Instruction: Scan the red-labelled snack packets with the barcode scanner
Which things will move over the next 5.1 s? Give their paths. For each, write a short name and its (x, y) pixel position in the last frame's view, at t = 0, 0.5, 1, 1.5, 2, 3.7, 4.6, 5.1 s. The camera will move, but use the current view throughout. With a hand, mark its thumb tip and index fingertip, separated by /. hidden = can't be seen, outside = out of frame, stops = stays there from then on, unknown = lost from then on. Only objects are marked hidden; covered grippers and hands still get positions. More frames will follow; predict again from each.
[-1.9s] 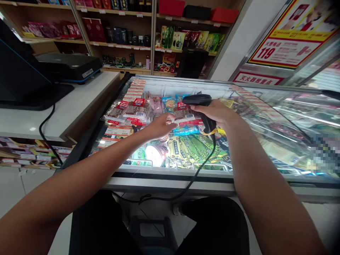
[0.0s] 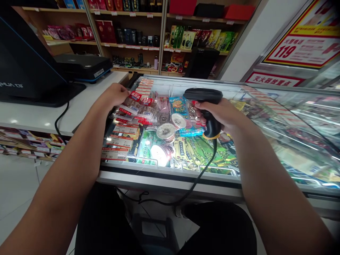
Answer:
black corded barcode scanner: (208, 108) (210, 108) (222, 110) (221, 111) (217, 103) (214, 108) (215, 111) (206, 105)
red-labelled snack packet: (133, 104) (126, 106) (126, 107) (128, 109) (128, 109) hidden hidden hidden
red-labelled snack packet: (194, 111) (194, 111) (194, 111) (194, 111) (183, 107) (131, 107) (128, 108) (128, 108)
red-labelled snack packet: hidden hidden hidden hidden hidden (197, 111) (197, 111) (174, 99)
left hand: (132, 92)/(128, 96) (129, 98)/(121, 100) unknown
right hand: (192, 107)/(198, 109) (195, 107)/(199, 108) (208, 108)/(212, 110) (207, 107)/(211, 107) (203, 101)/(199, 98) (206, 100)/(208, 106) (200, 106)/(204, 107) (194, 104)/(193, 101)

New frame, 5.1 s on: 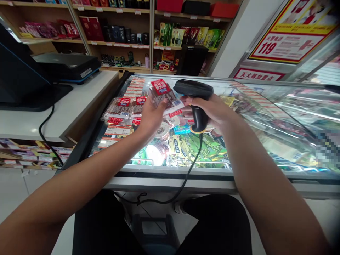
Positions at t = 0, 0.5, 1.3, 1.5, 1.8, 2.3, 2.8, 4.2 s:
black corded barcode scanner: (197, 101) (191, 107) (205, 103) (208, 108) (208, 109) (207, 102) (211, 96) (208, 112)
red-labelled snack packet: (165, 97) (149, 79) (116, 103) (121, 106) (121, 107) (120, 108) (120, 108) hidden
red-labelled snack packet: hidden hidden (190, 109) (190, 109) (190, 109) (190, 109) (180, 106) hidden
left hand: (166, 98)/(165, 93) (152, 88)/(151, 81) (108, 96)/(103, 93) (119, 104)/(113, 100) (141, 100)/(135, 94) (188, 133)/(183, 117) (179, 111)/(179, 104) unknown
right hand: (185, 101)/(184, 98) (177, 110)/(183, 111) (194, 101)/(197, 103) (198, 104)/(202, 107) (195, 104)/(200, 106) (195, 100)/(195, 98) (199, 93)/(195, 88) (196, 108)/(203, 111)

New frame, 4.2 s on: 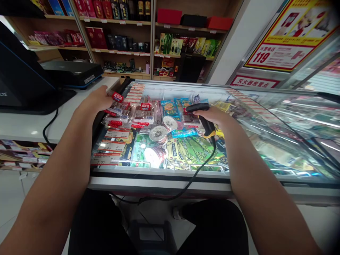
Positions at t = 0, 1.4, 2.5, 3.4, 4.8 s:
black corded barcode scanner: (203, 117) (197, 119) (184, 116) (190, 111) (182, 122)
red-labelled snack packet: (189, 115) (180, 124) (148, 94) (170, 110) (159, 120)
right hand: (192, 114)/(198, 116) (185, 112)/(188, 116) (176, 116)/(181, 118) (183, 106)/(180, 107) (178, 112)/(190, 85)

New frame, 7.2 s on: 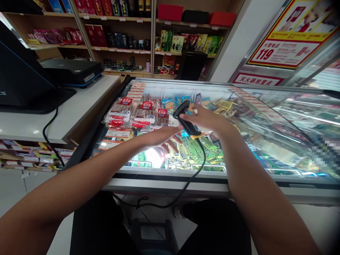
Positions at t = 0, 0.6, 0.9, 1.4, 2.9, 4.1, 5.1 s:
black corded barcode scanner: (185, 119) (167, 111) (156, 99) (159, 98) (168, 106) (156, 114) (165, 108)
red-labelled snack packet: (161, 118) (164, 117) (165, 117) (167, 117) (198, 109) (198, 111) hidden
red-labelled snack packet: (145, 112) (145, 112) (145, 112) (145, 112) (145, 112) hidden (181, 98)
left hand: (184, 122)/(184, 135) (176, 110)/(179, 115) (164, 105)/(165, 109) (162, 96)/(165, 104) (170, 101)/(166, 114) (162, 112)/(159, 115) (169, 106)/(165, 113)
right hand: (180, 116)/(188, 113) (172, 105)/(170, 115) (166, 118)/(173, 109) (169, 114)/(173, 118) (207, 104)/(206, 102) (158, 115)/(158, 115) (185, 100)/(184, 106)

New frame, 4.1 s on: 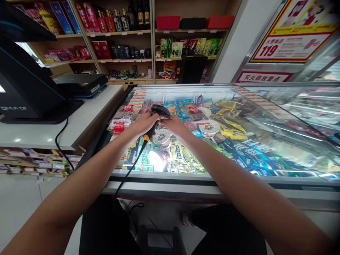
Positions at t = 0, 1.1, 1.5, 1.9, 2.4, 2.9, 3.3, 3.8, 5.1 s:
black corded barcode scanner: (155, 119) (160, 114) (164, 121) (161, 119) (157, 121) (161, 121) (165, 120) (165, 120) (158, 118)
red-labelled snack packet: hidden (178, 103) (180, 104) (184, 104) (191, 116) (197, 113) hidden hidden hidden
red-labelled snack packet: hidden hidden (145, 115) (145, 115) (145, 115) (167, 120) (182, 100) (183, 101) (194, 114)
red-labelled snack packet: hidden hidden hidden hidden hidden hidden (144, 116) (144, 116) (164, 123)
left hand: (161, 117)/(159, 120) (166, 111)/(163, 118) (171, 115)/(167, 124) (168, 113)/(164, 123) (163, 114)/(160, 123) unknown
right hand: (158, 119)/(158, 120) (183, 104)/(183, 110) (186, 105)/(184, 107) (191, 103)/(188, 106) (182, 113)/(181, 113) (170, 119)/(169, 117) (189, 103)/(188, 99) (190, 102)/(189, 99) (168, 120)/(168, 117)

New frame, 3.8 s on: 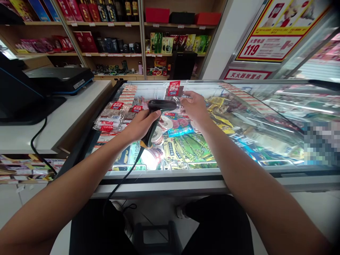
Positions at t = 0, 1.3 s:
black corded barcode scanner: (156, 117) (148, 114)
red-labelled snack packet: (174, 96) (185, 110)
red-labelled snack packet: (134, 113) (154, 120)
left hand: (160, 110)/(158, 122) (152, 103)/(153, 115)
right hand: (181, 98)/(180, 94) (160, 117)/(159, 114)

